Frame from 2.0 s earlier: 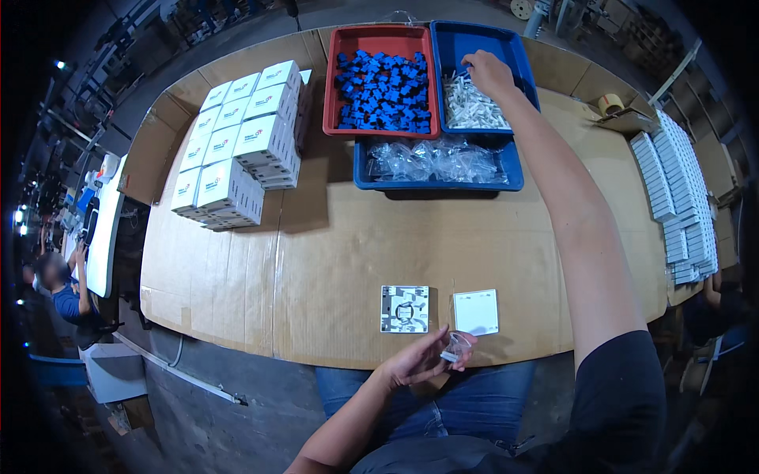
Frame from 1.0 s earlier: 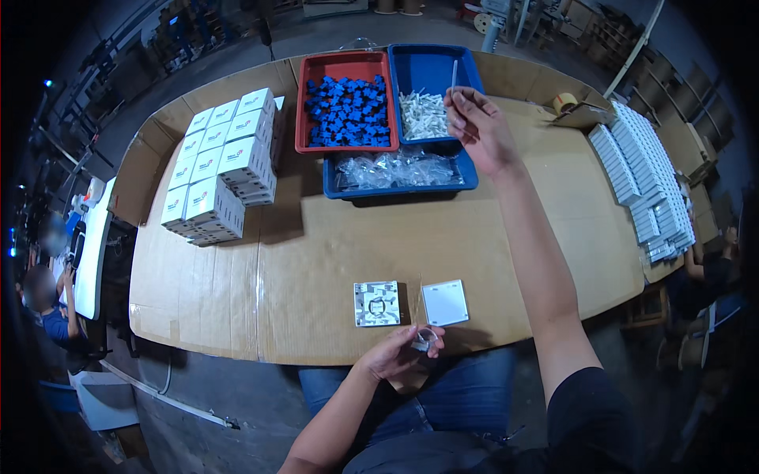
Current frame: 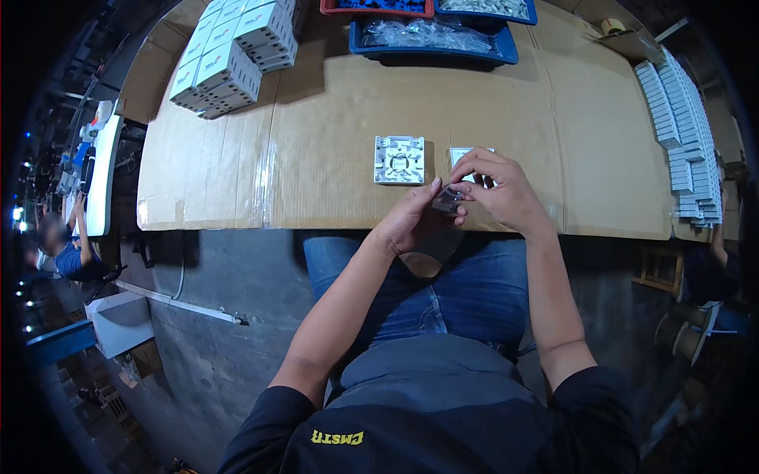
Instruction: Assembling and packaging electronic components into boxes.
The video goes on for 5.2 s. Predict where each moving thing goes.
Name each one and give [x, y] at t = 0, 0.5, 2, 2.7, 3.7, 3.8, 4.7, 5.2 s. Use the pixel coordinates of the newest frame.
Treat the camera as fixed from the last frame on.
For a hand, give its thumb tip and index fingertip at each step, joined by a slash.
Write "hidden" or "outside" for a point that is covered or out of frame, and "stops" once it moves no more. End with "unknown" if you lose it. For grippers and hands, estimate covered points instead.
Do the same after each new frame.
small clear plastic parts bag: [447, 200] [446, 203] [455, 188] [451, 189] [451, 191] [449, 192] [449, 194] [456, 187]
left hand: [433, 174]/[461, 190] [441, 175]/[464, 192] [443, 175]/[443, 171] [438, 174]/[438, 173] [445, 182]/[441, 176] [444, 182]/[439, 176] [444, 186]/[441, 180] [442, 179]/[444, 176]
right hand: [462, 186]/[461, 178] [462, 200]/[463, 193] [473, 175]/[469, 163] [468, 174]/[463, 169] [462, 179]/[460, 174] [460, 179]/[458, 175] [457, 182]/[455, 177] [467, 175]/[464, 169]

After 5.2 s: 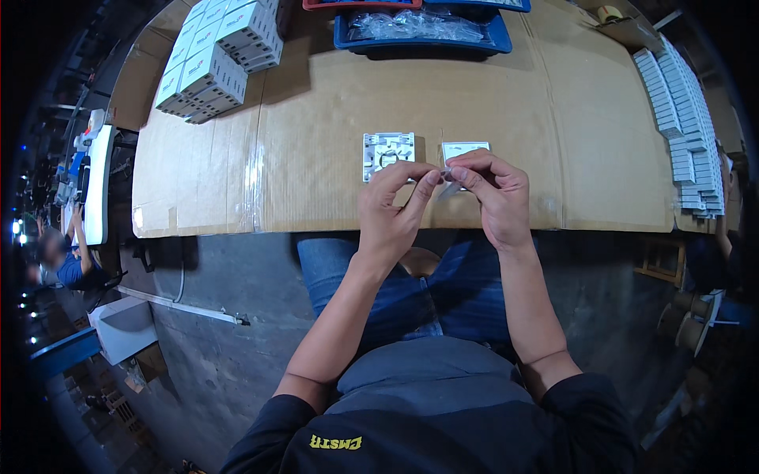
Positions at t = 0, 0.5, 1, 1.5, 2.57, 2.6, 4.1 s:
small clear plastic parts bag: [447, 185] [445, 178] [434, 173] [431, 174] [424, 180] [425, 181] [391, 160]
left hand: [432, 177]/[435, 173] [419, 173]/[426, 166] [418, 174]/[418, 171] [420, 187]/[414, 172] [427, 195]/[420, 169] [427, 196]/[420, 171] [372, 168]/[375, 159]
right hand: [459, 172]/[455, 166] [461, 190]/[458, 167] [450, 182]/[450, 151] [449, 184]/[447, 165] [443, 189]/[438, 170] [443, 189]/[439, 169] [408, 161]/[410, 156]

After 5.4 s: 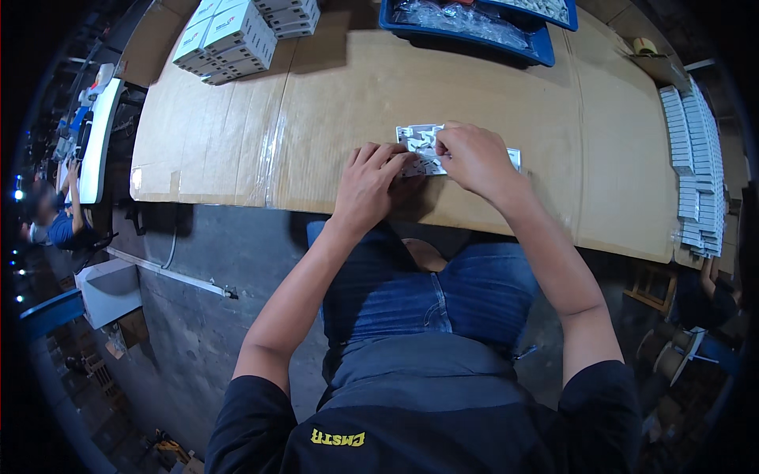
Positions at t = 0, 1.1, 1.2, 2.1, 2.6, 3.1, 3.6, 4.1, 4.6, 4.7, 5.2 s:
blue fiber adapter: hidden hidden hidden hidden hidden hidden hidden outside [556, 17] [566, 26] [551, 71]
left hand: [408, 178]/[413, 156] [412, 181]/[423, 161] [411, 181]/[422, 160] [415, 190]/[416, 148] [420, 189]/[395, 132] [422, 189]/[397, 135] [425, 190]/[396, 140] [423, 190]/[396, 138] [419, 185]/[396, 132] stops
right hand: [450, 155]/[449, 153] [449, 150]/[445, 144] [451, 148]/[446, 139] [469, 157]/[462, 155] [494, 75]/[489, 73] outside outside outside [553, 34]/[572, 40] [562, 46]/[584, 53] [568, 86]/[555, 54]

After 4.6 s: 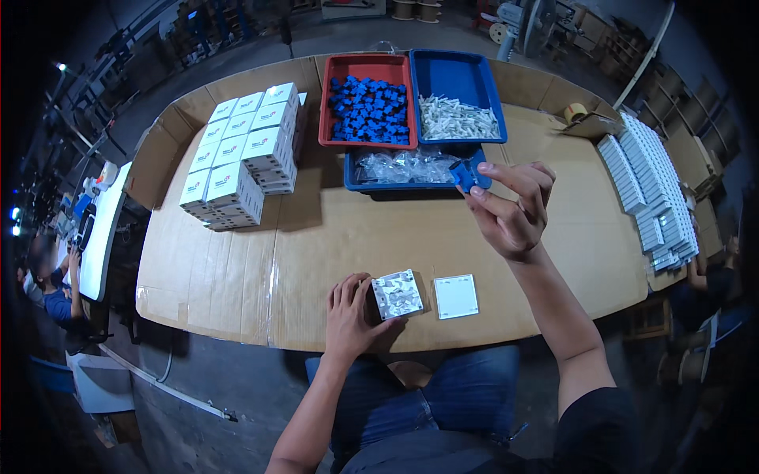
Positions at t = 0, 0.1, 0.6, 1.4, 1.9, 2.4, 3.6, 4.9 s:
small clear plastic parts bag: [397, 293] [397, 293] [397, 293] [397, 293] [397, 293] [397, 293] [397, 293] [369, 311]
white square terminal box base: [397, 294] [397, 294] [397, 294] [397, 294] [397, 294] [397, 294] [395, 295] [366, 310]
white square box lid: [455, 296] [455, 296] [455, 296] [455, 296] [455, 296] [455, 296] [455, 296] [482, 289]
blue fiber adapter: [467, 175] [474, 183] [468, 224] [423, 262] [383, 285] [379, 286] [378, 285] [365, 286]
left hand: [394, 321]/[369, 280] [394, 320]/[368, 281] [394, 321]/[365, 282] [393, 319]/[368, 280] [392, 319]/[370, 280] [392, 319]/[369, 279] [392, 320]/[368, 279] [354, 307]/[358, 276]
right hand: [469, 188]/[478, 195] [475, 198]/[487, 206] [482, 232]/[471, 207] [436, 264]/[421, 250] [390, 294]/[386, 280] [386, 294]/[380, 281] [436, 304]/[423, 269] [498, 285]/[495, 266]

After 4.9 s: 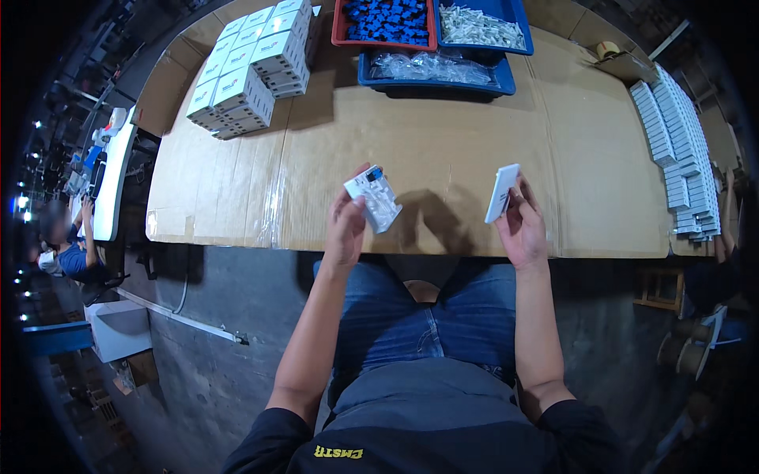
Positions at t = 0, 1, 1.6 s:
small clear plastic parts bag: [376, 200] [407, 211] [411, 215]
white square terminal box base: [374, 199] [408, 212] [412, 217]
white square box lid: [502, 193] [486, 177] [495, 169]
blue fiber adapter: [374, 174] [433, 224] [434, 232]
left hand: [360, 195]/[367, 167] [362, 187]/[426, 187] [378, 192]/[429, 187]
right hand: [519, 192]/[516, 173] [504, 184]/[484, 179] [533, 170]/[488, 153]

